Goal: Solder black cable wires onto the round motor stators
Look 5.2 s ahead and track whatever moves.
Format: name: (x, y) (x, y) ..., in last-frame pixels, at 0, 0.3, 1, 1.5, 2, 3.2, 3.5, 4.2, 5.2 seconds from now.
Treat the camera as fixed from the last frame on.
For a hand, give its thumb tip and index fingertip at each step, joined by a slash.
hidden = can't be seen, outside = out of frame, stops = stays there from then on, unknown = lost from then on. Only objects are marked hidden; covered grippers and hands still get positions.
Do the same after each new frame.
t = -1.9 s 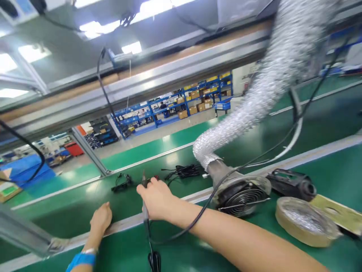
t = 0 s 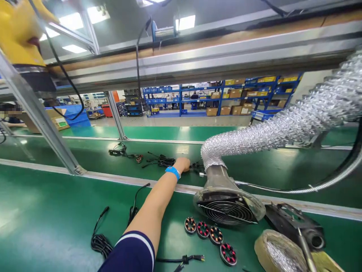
bunch of black cables: (170, 162) (162, 159) outside outside outside stops
thin silver solder wire: hidden hidden hidden (145, 187) (160, 170) (162, 182) (161, 181) (166, 183) (160, 167)
left hand: (192, 167)/(190, 163) (173, 157)/(171, 153) (110, 269)/(121, 269) outside outside outside outside outside outside

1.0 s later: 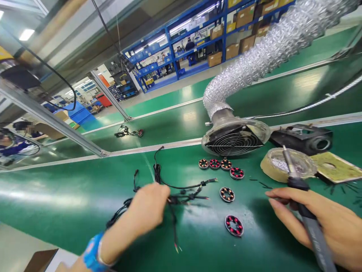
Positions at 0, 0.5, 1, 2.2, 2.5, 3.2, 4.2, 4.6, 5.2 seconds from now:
soldering iron: (308, 219) (256, 235) (269, 239) (271, 241) (271, 241) (273, 241) (278, 230) (297, 227) (282, 231)
round stator with red windings: (234, 225) (234, 227) (244, 230) (248, 233) (247, 231) (249, 228) (255, 224) (250, 223) (250, 223)
bunch of black cables: (150, 201) (151, 211) (160, 215) stops
black cable with split leads: hidden hidden hidden hidden hidden hidden (164, 208) (174, 222) (171, 224)
thin silver solder wire: hidden (158, 146) (165, 127) (169, 134) (168, 133) (172, 132) (162, 122) (162, 122) (168, 121)
left hand: (151, 197)/(159, 196) (179, 201)/(185, 197) (232, 210)/(231, 214) (233, 217)/(230, 223) (228, 219)/(225, 227) (242, 235)/(233, 238) (178, 195)/(172, 204) (211, 214)/(208, 221) (244, 202)/(236, 215)
right hand: (273, 198)/(270, 195) (241, 233)/(232, 218) (253, 236)/(238, 215) (260, 239)/(242, 217) (259, 238)/(242, 216) (261, 235)/(245, 215) (256, 227)/(246, 206) (262, 215)/(262, 205) (253, 214)/(251, 211)

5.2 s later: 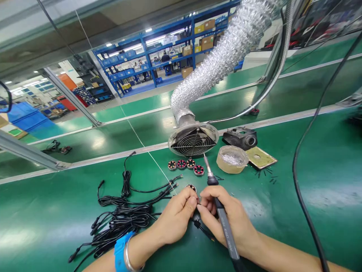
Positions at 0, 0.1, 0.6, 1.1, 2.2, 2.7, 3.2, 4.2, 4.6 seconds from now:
soldering iron: (221, 212) (218, 213) (210, 216) (221, 208) (240, 206) (222, 212) (247, 210) (249, 209) (247, 217)
round stator with red windings: (208, 213) (208, 213) (208, 213) (208, 213) (208, 213) (204, 208) (203, 202) stops
black cable with split leads: (130, 230) (130, 230) (130, 228) (133, 224) (133, 223) (133, 223) (134, 223) stops
thin silver solder wire: (130, 125) (131, 127) (144, 130) (140, 130) (145, 133) (144, 136) (145, 137) (146, 139) (147, 140)
left hand: (197, 194)/(194, 207) (194, 192)/(192, 205) (197, 205)/(202, 213) (199, 202)/(196, 210) (192, 200)/(189, 207) stops
right hand: (203, 203)/(201, 200) (200, 206)/(198, 201) (199, 203)/(187, 200) (207, 197)/(199, 191) (220, 199)/(209, 187) (206, 202)/(194, 186) (222, 202)/(209, 192) (227, 205)/(219, 206) (227, 212)/(215, 209)

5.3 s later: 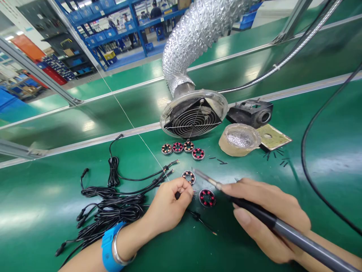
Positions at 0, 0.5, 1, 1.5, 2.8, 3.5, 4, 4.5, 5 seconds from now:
soldering iron: (274, 223) (227, 212) (222, 214) (243, 212) (272, 240) (278, 247) (274, 240) (270, 245) (269, 243)
left hand: (191, 190)/(189, 199) (193, 192)/(189, 202) (198, 189)/(190, 206) (195, 188)/(188, 202) stops
right hand: (235, 204)/(221, 192) (206, 192)/(194, 194) (205, 197)/(193, 196) (217, 195)/(203, 186) (239, 226)/(220, 217) (243, 229)/(224, 220) (237, 218)/(218, 207) (238, 225)/(214, 220) (237, 222)/(218, 221)

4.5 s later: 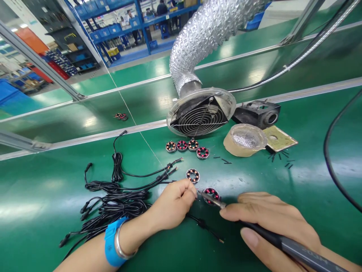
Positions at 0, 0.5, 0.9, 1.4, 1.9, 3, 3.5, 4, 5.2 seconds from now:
soldering iron: (280, 243) (278, 241) (234, 214) (231, 208) (238, 255) (237, 241) (268, 254) (268, 256) (273, 255)
round stator with red windings: (212, 196) (212, 196) (204, 193) (206, 192) stops
right hand: (245, 223)/(222, 217) (244, 220)/(225, 218) (212, 194)/(202, 194) (213, 191)/(201, 188) (222, 230)/(206, 228) (232, 232)/(214, 228) (245, 232)/(230, 229) (242, 231)/(223, 227) (244, 227)/(226, 220)

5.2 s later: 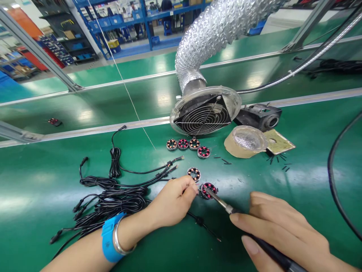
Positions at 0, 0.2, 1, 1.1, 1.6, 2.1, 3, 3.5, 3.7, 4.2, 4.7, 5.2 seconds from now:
soldering iron: (277, 255) (255, 222) (233, 215) (239, 215) (237, 212) (236, 202) (299, 232) (293, 243) (302, 246) (287, 193) (232, 204) (236, 203)
left hand: (198, 184)/(190, 197) (199, 184)/(192, 197) (202, 189)/(195, 205) (202, 190)/(196, 204) (209, 189)/(196, 203) (205, 185)/(192, 197) (205, 186)/(192, 197) (203, 187)/(192, 197) (203, 187)/(192, 197) (206, 186)/(192, 198) (203, 185)/(193, 194) (200, 194)/(202, 204)
right hand: (246, 227)/(230, 220) (229, 199)/(217, 193) (214, 193)/(201, 195) (216, 193)/(204, 195) (215, 194)/(206, 194) (212, 190)/(206, 186) (257, 217)/(242, 212) (256, 226)/(240, 219) (260, 225)/(246, 220) (259, 165)/(253, 152) (213, 189)/(206, 190) (215, 191)/(209, 191)

